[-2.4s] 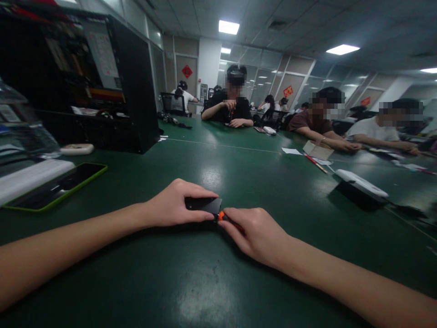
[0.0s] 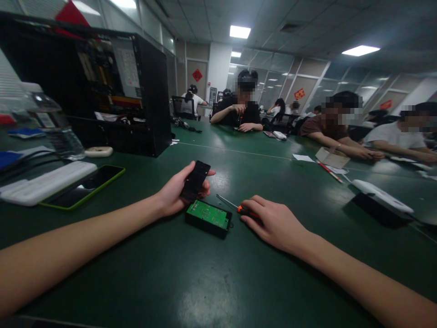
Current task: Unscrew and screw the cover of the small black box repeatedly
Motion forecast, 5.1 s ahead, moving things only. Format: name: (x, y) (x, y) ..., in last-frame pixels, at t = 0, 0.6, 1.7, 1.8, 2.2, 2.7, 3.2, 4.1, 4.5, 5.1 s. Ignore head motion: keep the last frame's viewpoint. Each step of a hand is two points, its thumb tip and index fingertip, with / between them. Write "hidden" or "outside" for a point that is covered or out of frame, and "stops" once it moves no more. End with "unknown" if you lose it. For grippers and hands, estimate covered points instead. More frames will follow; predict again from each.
small black box with green circuit board: (208, 219) (208, 219) (208, 219) (205, 215) (364, 214) (399, 236) (436, 260) stops
flat black box cover: (195, 181) (193, 187) (187, 183) (186, 183) (194, 180) (220, 199) (217, 236) outside outside outside
left hand: (196, 163)/(214, 173) (199, 165)/(213, 177) (190, 165)/(209, 172) (190, 164)/(209, 172) (200, 168)/(210, 173) (224, 212)/(225, 186) (229, 262)/(254, 239) (237, 248)/(244, 250) stops
right hand: (244, 217)/(241, 209) (243, 218)/(241, 208) (201, 233)/(198, 202) (203, 231)/(196, 207) (365, 219)/(357, 195) (402, 228)/(403, 215) (232, 263)/(219, 240) (428, 242)/(416, 238) (435, 232)/(425, 229) (413, 218)/(410, 229)

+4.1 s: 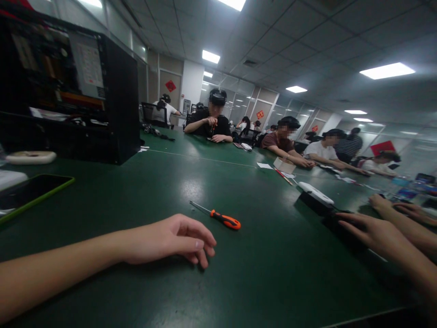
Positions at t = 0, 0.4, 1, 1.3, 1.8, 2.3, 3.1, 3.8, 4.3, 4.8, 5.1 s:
orange and black screwdriver: (218, 216) (218, 216) (218, 216) (218, 216) (218, 216) (218, 216) (218, 216) (219, 212) (219, 210) (232, 179) (227, 183)
small black box with green circuit board: (315, 206) (315, 206) (315, 206) (315, 206) (315, 206) (315, 206) (309, 200) (200, 232) (210, 238) (206, 239) (207, 240)
flat black box cover: (317, 200) (317, 200) (317, 200) (317, 200) (317, 200) (317, 200) (308, 194) (199, 223) (209, 228) (205, 229) (205, 230)
left hand: (209, 246)/(216, 248) (209, 247)/(216, 250) (209, 247)/(216, 251) (207, 249)/(215, 252) (209, 251)/(216, 255) (207, 254)/(215, 258) (212, 236)/(214, 244) (208, 235)/(211, 210) (208, 239)/(208, 222) (206, 242)/(215, 221) (207, 242)/(216, 219)
right hand: (340, 220)/(335, 219) (343, 213)/(338, 212) (332, 205)/(331, 214) (324, 206)/(326, 214) (323, 209)/(324, 213) (325, 208)/(327, 213) (304, 195)/(311, 199) (216, 244)/(221, 231) (231, 211)/(229, 213) (242, 157)/(238, 160) (232, 161)/(232, 167)

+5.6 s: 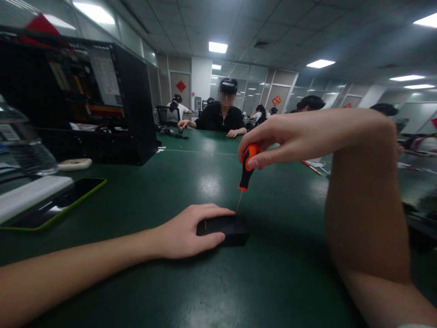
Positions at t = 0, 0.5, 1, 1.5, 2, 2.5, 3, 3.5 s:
orange and black screwdriver: (244, 180) (245, 179) (245, 180) (245, 181) (243, 186) (234, 192) (232, 195) (231, 197)
left hand: (226, 237)/(236, 216) (226, 238)/(237, 216) (225, 241)/(233, 214) (215, 249)/(226, 209) (208, 246)/(224, 215) (208, 245)/(223, 223) stops
right hand: (249, 166)/(241, 166) (250, 163)/(241, 165) (244, 176)/(239, 177) (247, 184)/(232, 177) (245, 185)/(234, 183) (242, 191)/(231, 194) (240, 196)/(228, 199) (238, 202)/(227, 202)

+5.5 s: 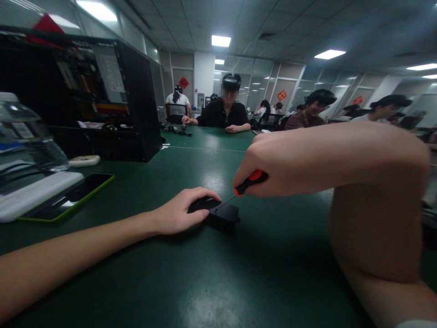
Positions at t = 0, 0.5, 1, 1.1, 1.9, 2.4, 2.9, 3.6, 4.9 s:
orange and black screwdriver: (242, 187) (258, 190) (272, 193) (274, 194) (259, 218) (259, 209) (248, 208) (253, 209) hidden
left hand: (210, 212)/(221, 201) (217, 216)/(224, 203) (218, 216)/(224, 204) (218, 215)/(224, 204) (217, 217)/(222, 205) (217, 216)/(221, 204) (218, 219)/(224, 204) stops

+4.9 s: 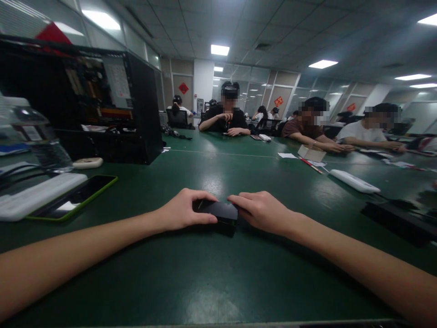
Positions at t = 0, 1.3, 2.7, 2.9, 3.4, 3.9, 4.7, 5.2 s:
orange and black screwdriver: hidden (238, 202) (228, 198) stops
small black box with green circuit board: (217, 223) (215, 218) (215, 218) (216, 218) (216, 219) (217, 220) (271, 171) (340, 186)
flat black box cover: (218, 210) (207, 184) (209, 188) (211, 190) (214, 198) (211, 201) (216, 199) (215, 202)
left hand: (218, 221)/(219, 207) (206, 177)/(209, 184) (204, 188)/(212, 181) (205, 190)/(213, 182) (211, 194)/(219, 191) (220, 213)/(225, 197) (213, 196)/(216, 189) (210, 192)/(214, 191)
right hand: (237, 209)/(229, 204) (243, 205)/(237, 201) (237, 228)/(221, 214) (238, 229)/(223, 209) (237, 231)/(221, 209) (236, 231)/(222, 207) (275, 178)/(269, 159) (337, 178)/(345, 179)

